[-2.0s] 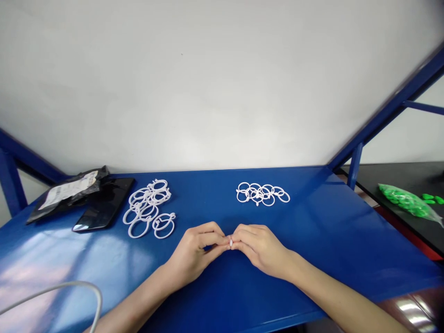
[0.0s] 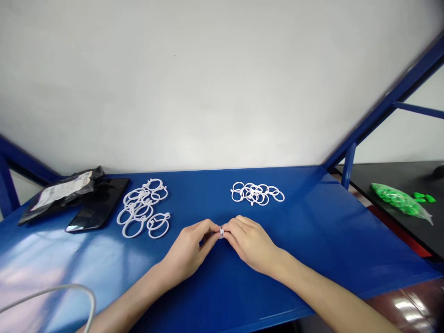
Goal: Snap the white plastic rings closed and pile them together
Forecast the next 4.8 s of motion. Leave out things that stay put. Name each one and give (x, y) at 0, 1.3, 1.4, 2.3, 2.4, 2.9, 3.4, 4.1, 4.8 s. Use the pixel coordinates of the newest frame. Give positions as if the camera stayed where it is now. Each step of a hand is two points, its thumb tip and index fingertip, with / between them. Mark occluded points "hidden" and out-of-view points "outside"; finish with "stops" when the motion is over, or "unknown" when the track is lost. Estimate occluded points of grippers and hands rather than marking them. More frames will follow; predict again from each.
white plastic ring: (221, 231) (256, 197) (255, 197) hidden hidden hidden hidden hidden hidden
white plastic ring: (157, 221) (172, 201) (181, 202) (222, 233) (223, 234) (223, 236) (273, 195) (272, 197) (270, 198)
white plastic ring: hidden hidden hidden hidden hidden hidden (159, 192) (197, 208) (215, 225)
left hand: (219, 233)/(221, 236) (171, 204)/(174, 199) (180, 204)/(184, 198) (221, 233)/(221, 236) (221, 234)/(221, 238) (221, 238)/(225, 243) (164, 195)/(161, 197) (200, 208)/(199, 213) (213, 221)/(213, 230)
right hand: (225, 232)/(222, 235) (253, 197)/(251, 197) (251, 198)/(249, 197) (225, 234)/(222, 235) (224, 235)/(221, 237) (223, 239)/(223, 241) (271, 191)/(271, 195) (275, 200)/(273, 203) (225, 227)/(223, 225)

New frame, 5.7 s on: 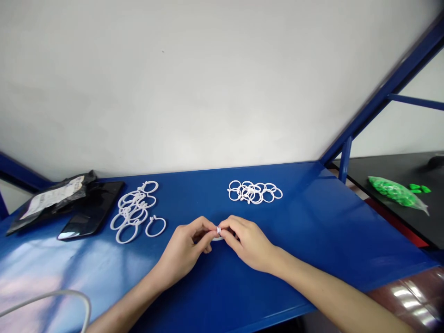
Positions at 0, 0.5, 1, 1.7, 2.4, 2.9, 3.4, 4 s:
white plastic ring: (218, 233) (222, 236) (224, 220) (248, 193) (245, 200) (239, 205) stops
white plastic ring: hidden hidden hidden hidden (156, 198) (208, 219) (221, 236) (220, 237)
left hand: (218, 230)/(217, 236) (219, 238)/(221, 242) (211, 227)/(215, 223) (162, 204)/(163, 198) (157, 201)/(162, 194) (204, 214)/(204, 213) (219, 232)/(219, 237) (219, 236)/(221, 240)
right hand: (221, 229)/(219, 235) (226, 237)/(220, 240) (225, 224)/(225, 227) (249, 197)/(247, 200) (244, 203)/(240, 203) (223, 227)/(219, 215) (219, 241)/(219, 245) (220, 236)/(218, 242)

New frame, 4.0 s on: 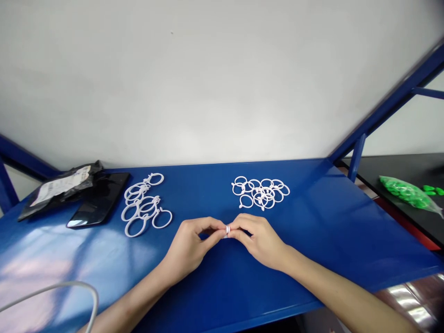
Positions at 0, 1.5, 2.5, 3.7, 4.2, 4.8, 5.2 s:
white plastic ring: (162, 218) (217, 224) (226, 239) (269, 194) (267, 194) (260, 205) (258, 212)
white plastic ring: hidden hidden hidden (167, 190) (178, 194) (185, 200) (187, 199)
left hand: (227, 231)/(229, 235) (214, 224)/(215, 222) (229, 237)/(227, 244) (169, 192)/(168, 193) (179, 196)/(177, 195) (187, 201)/(184, 202) (188, 201)/(186, 203)
right hand: (228, 231)/(226, 237) (225, 230)/(221, 228) (229, 240)/(228, 245) (265, 193)/(265, 196) (266, 193)/(263, 194) (264, 198)/(262, 203) (261, 192)/(258, 190)

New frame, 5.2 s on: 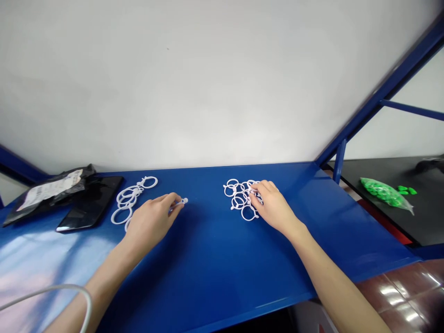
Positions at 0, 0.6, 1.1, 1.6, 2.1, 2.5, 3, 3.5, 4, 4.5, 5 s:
white plastic ring: (180, 202) (190, 209) (212, 225) (215, 225) (219, 229) (218, 231) (254, 193) (253, 193) (260, 184) hidden hidden
white plastic ring: hidden (147, 211) (147, 211) (147, 211) (147, 211) (147, 211) (148, 212) (149, 213) (150, 212) (155, 212) (206, 225)
left hand: (181, 203)/(179, 205) (191, 210)/(187, 215) (216, 228)/(212, 230) (213, 222)/(213, 224) (217, 230)/(217, 233) (217, 234)/(218, 237) (163, 199)/(158, 196) (158, 202)/(158, 195) (156, 205)/(159, 202) (155, 202)/(154, 205) (206, 223)/(202, 221)
right hand: (251, 193)/(248, 191) (233, 204)/(227, 204) (218, 224)/(215, 224) (219, 222)/(216, 227) (219, 230)/(218, 236) (218, 232)/(218, 236) (251, 194)/(250, 196) (251, 195)/(251, 197) (258, 186)/(257, 187) (250, 194)/(247, 194) (217, 226)/(213, 216)

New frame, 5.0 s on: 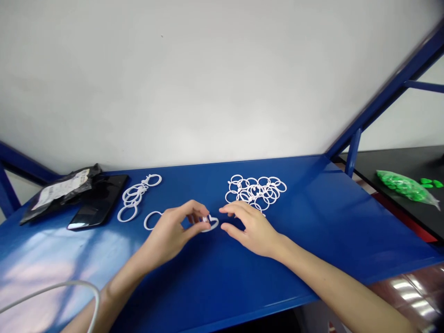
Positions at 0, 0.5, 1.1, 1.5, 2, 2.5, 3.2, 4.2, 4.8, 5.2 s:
white plastic ring: (210, 223) (218, 224) (220, 229) (222, 234) (254, 188) hidden hidden hidden hidden hidden
white plastic ring: (153, 220) (153, 220) (153, 220) (153, 220) (156, 220) (179, 217) (219, 216) (213, 223) (214, 212) (237, 185)
left hand: (210, 221)/(206, 219) (216, 221)/(216, 222) (220, 231)/(220, 234) (219, 235)/(220, 242) (159, 209)/(168, 201) (180, 210)/(184, 210) (216, 222)/(220, 219) (219, 229)/(223, 231) (192, 197)/(196, 192) (162, 187)/(162, 187)
right hand: (222, 224)/(217, 213) (222, 224)/(219, 223) (224, 229)/(219, 233) (223, 236)/(221, 240) (250, 188)/(248, 188) (237, 205)/(234, 207) (223, 224)/(222, 225) (226, 229)/(222, 235) (229, 213)/(227, 215) (249, 192)/(245, 191)

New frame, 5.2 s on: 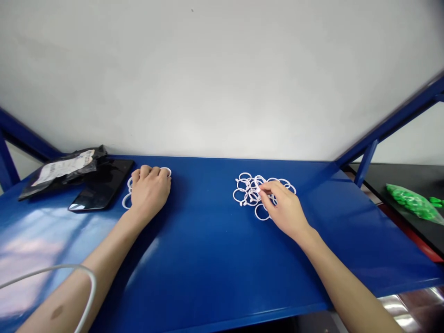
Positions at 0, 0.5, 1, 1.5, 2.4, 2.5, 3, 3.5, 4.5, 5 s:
white plastic ring: (165, 172) (191, 175) (235, 221) (232, 222) (230, 219) (241, 204) (251, 192) hidden hidden hidden
white plastic ring: hidden hidden (163, 177) (163, 177) (163, 177) (163, 177) (175, 178) (235, 217) (234, 224) (239, 230)
left hand: (170, 177)/(169, 178) (192, 184)/(193, 185) (229, 237)/(237, 235) (228, 218)/(230, 222) (223, 220)/(228, 217) (206, 195)/(208, 191) (177, 182)/(176, 186) (228, 233)/(234, 235) (228, 223)/(232, 226) (230, 232)/(236, 233)
right hand: (261, 192)/(257, 191) (251, 202)/(246, 200) (237, 214)/(241, 223) (234, 221)/(233, 220) (235, 222)/(232, 225) (245, 209)/(241, 210) (251, 197)/(247, 194) (238, 213)/(237, 221) (233, 226)/(230, 230) (238, 235)/(233, 241)

